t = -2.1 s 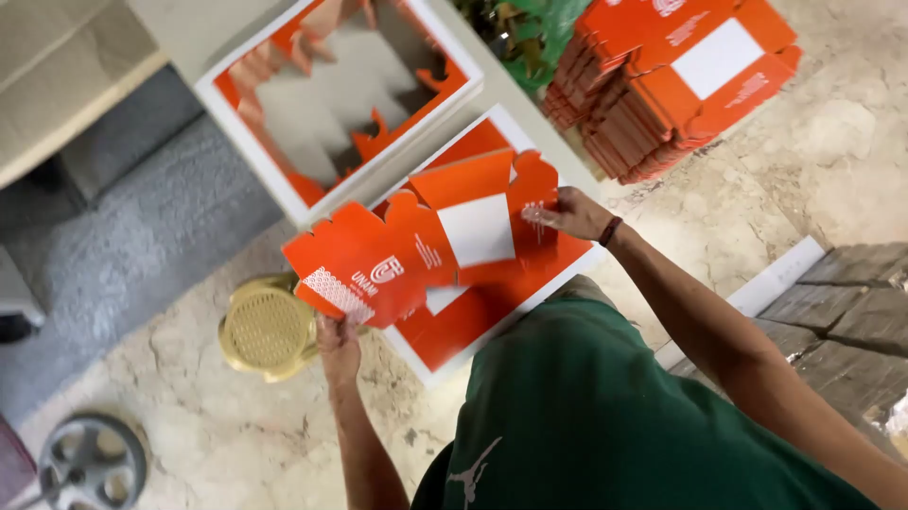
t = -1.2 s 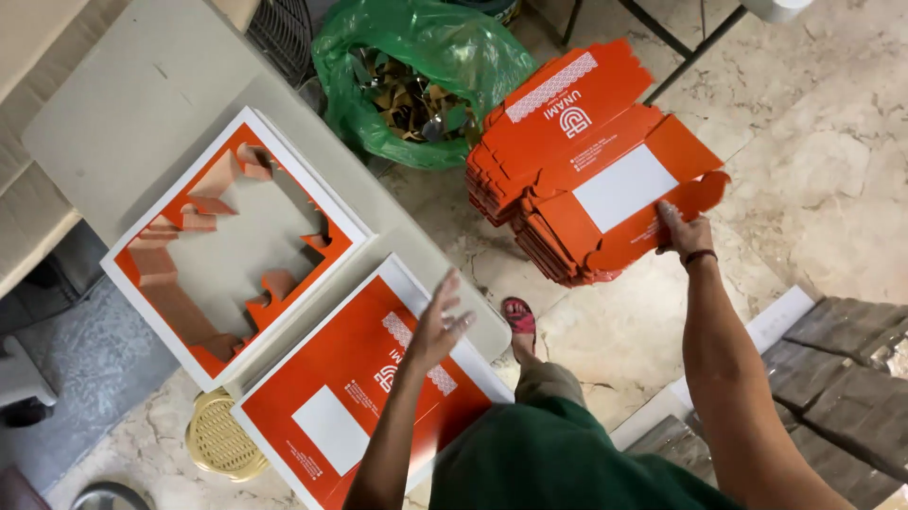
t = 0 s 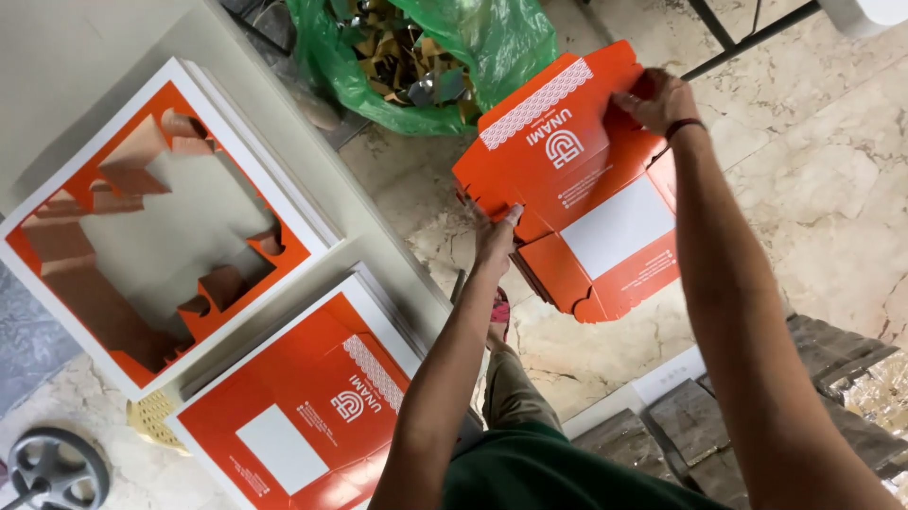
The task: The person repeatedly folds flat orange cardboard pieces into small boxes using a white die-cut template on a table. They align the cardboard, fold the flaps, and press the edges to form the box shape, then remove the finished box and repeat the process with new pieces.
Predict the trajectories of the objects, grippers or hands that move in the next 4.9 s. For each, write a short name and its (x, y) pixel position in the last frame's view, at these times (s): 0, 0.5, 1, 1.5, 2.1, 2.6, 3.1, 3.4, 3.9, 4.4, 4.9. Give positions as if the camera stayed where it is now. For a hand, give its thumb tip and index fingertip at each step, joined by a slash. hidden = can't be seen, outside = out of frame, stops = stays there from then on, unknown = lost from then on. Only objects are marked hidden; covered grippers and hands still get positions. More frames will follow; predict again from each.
orange printed cardboard sheets with box cutout: (312, 422) (312, 422) (312, 422) (327, 413) (317, 418) (315, 418) (312, 418) (295, 438) (298, 433) (301, 439) (337, 454)
left hand: (518, 204)/(473, 203) (583, 283)/(532, 270) (336, 427)/(323, 415) (238, 401)/(203, 381) (219, 403)/(195, 387) (220, 403)/(195, 386) (216, 403)/(192, 393) (162, 456)/(172, 420) (194, 494)/(198, 461) outside outside
right hand: (611, 95)/(648, 74) (672, 182)/(698, 195) (497, 347)/(507, 359) (481, 405)/(495, 394) (476, 410)/(498, 395) (474, 412)/(497, 395) (474, 412)/(496, 398) (473, 411)/(497, 397) (464, 417)/(486, 403) (448, 416)/(478, 396) (474, 456)/(494, 432)

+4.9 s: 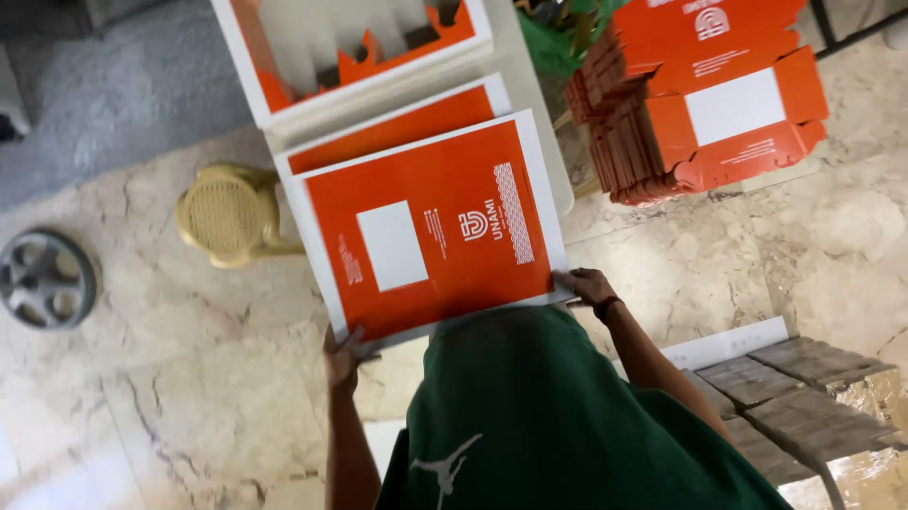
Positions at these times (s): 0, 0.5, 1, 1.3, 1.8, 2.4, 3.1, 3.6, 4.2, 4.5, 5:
orange printed cardboard sheets with box cutout: (433, 231) (431, 226) (413, 223) (415, 225) (417, 219) (410, 218) (416, 223) (434, 227) (432, 221) (432, 226) (422, 226)
left hand: (361, 327)/(344, 312) (377, 306)/(336, 301) (490, 245)/(465, 190) (489, 254)/(474, 199) (457, 224)/(480, 165) (460, 224)/(480, 185) (454, 287)/(466, 219) (439, 264)/(480, 217) (388, 320)/(403, 260) (388, 303)/(410, 258) (368, 287)/(406, 240)
right hand: (551, 274)/(564, 274) (539, 251)/(543, 255) (521, 262)/(542, 278) (524, 250)/(535, 261) (483, 128)/(505, 143) (560, 174)/(568, 174) (498, 304)/(483, 281) (492, 298)/(488, 283) (396, 328)/(413, 322) (400, 338)/(408, 343) (375, 341)/(391, 337)

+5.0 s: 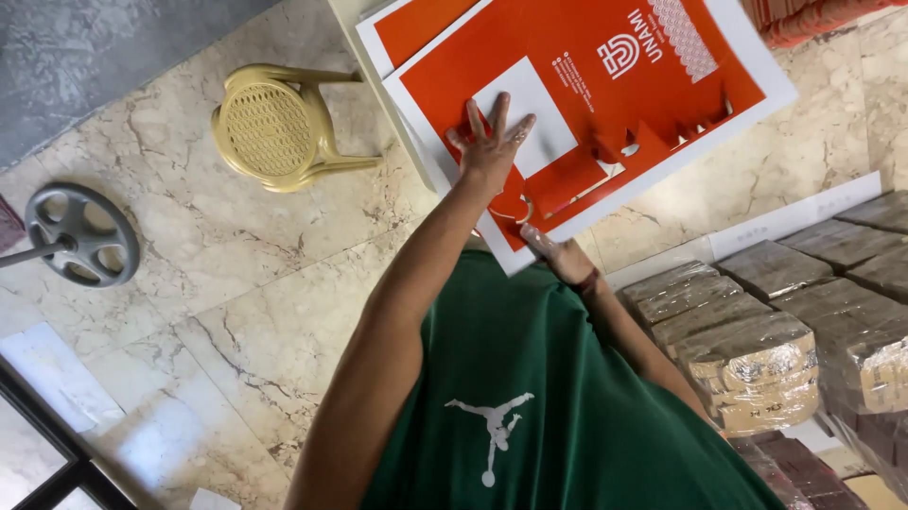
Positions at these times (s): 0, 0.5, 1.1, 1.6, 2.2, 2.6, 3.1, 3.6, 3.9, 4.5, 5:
orange printed cardboard sheets with box cutout: (575, 88) (570, 90) (605, 83) (522, 124) (522, 103) (525, 100) (531, 102) (549, 87) (547, 79) (564, 80) (561, 87)
left hand: (486, 182)/(529, 118) (522, 43)/outside (491, 97)/(477, 90) (567, 208)/(571, 211) (649, 144)/(645, 65) (634, 126)/(640, 45) (456, 225)/(441, 217) (472, 199)/(414, 171) (580, 170)/(572, 85) (588, 155)/(585, 61) (569, 145)/(585, 73)
right hand: (527, 238)/(531, 233) (544, 196)/(529, 229) (618, 203)/(638, 198) outside (653, 117)/(680, 123) (661, 113)/(674, 131) (665, 138)/(666, 145) (693, 140)/(655, 165) (594, 159)/(584, 165) (607, 161)/(597, 162) (601, 168)/(598, 156)

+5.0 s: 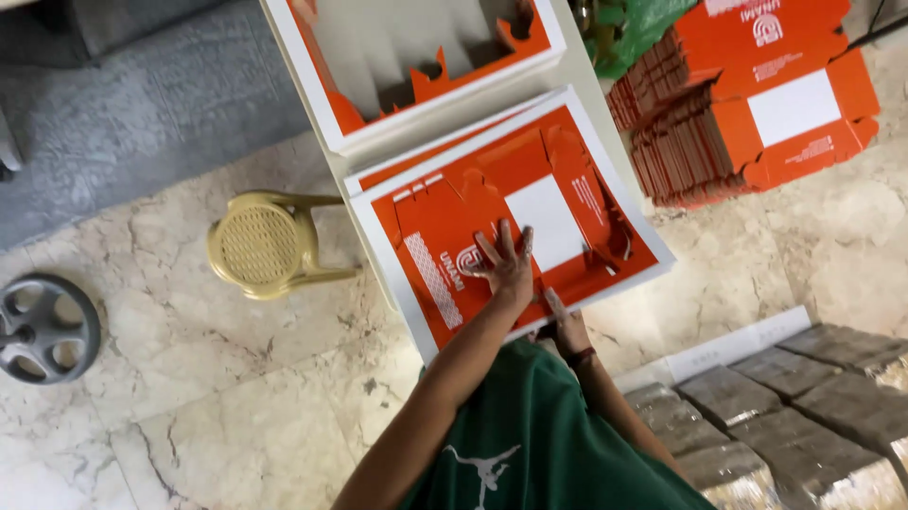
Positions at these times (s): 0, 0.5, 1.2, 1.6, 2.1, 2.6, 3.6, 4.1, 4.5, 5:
white-edged cardboard offcut frame: hidden hidden hidden hidden hidden (503, 209) (413, 7) outside outside (431, 20)
left hand: (515, 279)/(526, 226) (522, 273)/(522, 224) (438, 300)/(393, 308) (441, 306)/(400, 324) (429, 309)/(396, 305) (410, 298)/(373, 291) (327, 82)/(300, 84) (362, 123)/(367, 110) (379, 143)/(370, 117) (434, 280)/(396, 275)
right hand: (546, 297)/(544, 286) (538, 298)/(537, 299) (611, 202)/(634, 194) (597, 197)/(617, 195) (598, 184)/(615, 166) (611, 161)/(623, 141) outside (503, 84)/(499, 49) (514, 83)/(499, 44) (584, 209)/(600, 174)

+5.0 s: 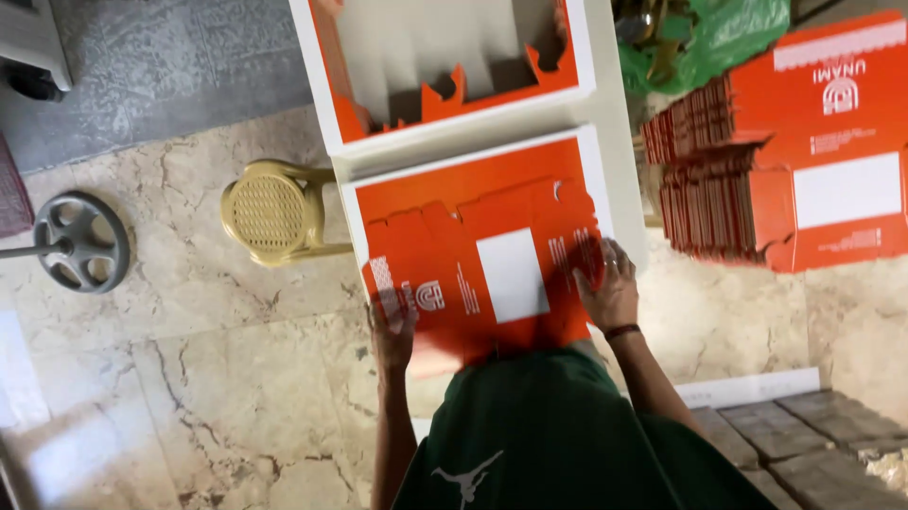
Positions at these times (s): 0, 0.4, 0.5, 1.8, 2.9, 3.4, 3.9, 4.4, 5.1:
orange printed cardboard sheets with box cutout: (482, 276) (481, 276) (480, 275) (456, 274) (875, 127) (838, 145) (820, 151) stops
orange printed cardboard sheets with box cutout: (468, 184) (468, 184) (468, 184) (468, 184) (468, 184) (468, 184) (493, 245) (482, 244) (476, 244)
left hand: (411, 310)/(376, 295) (411, 304)/(371, 286) (409, 305)/(370, 285) (351, 285)/(337, 254) (479, 309)/(470, 294) (407, 287)/(390, 284) (381, 210)/(361, 190) (378, 194)/(360, 174) (380, 195)/(361, 181)
right hand: (576, 271)/(601, 239) (556, 274)/(579, 244) (555, 270)/(579, 244) (561, 316)/(557, 285) outside/(904, 204) (870, 218)/(843, 256) (624, 323)/(636, 288) (620, 305)/(640, 302) (620, 304)/(639, 304)

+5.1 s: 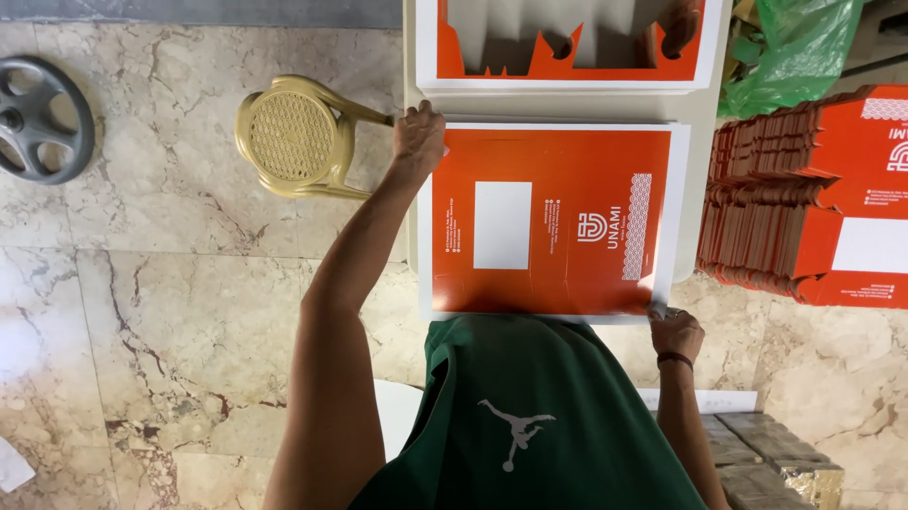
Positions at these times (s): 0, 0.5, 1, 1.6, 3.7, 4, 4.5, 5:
orange printed cardboard sheets with box cutout: (548, 222) (552, 226) (549, 225) (561, 263) (552, 255) (542, 248) (553, 259) (548, 257)
left hand: (449, 149)/(433, 129) (435, 164)/(430, 160) (438, 288)/(444, 276) (441, 323)/(433, 311) (586, 228)/(595, 170) (590, 260)/(626, 226) (588, 266)/(619, 230) (532, 315)/(569, 279)
right hand: (652, 309)/(667, 312) (649, 311)/(666, 314) (647, 308)/(658, 310) (651, 336)/(643, 336) (662, 185)/(655, 191) (642, 191)/(661, 212) (688, 195)/(693, 215) (616, 351)/(594, 347)

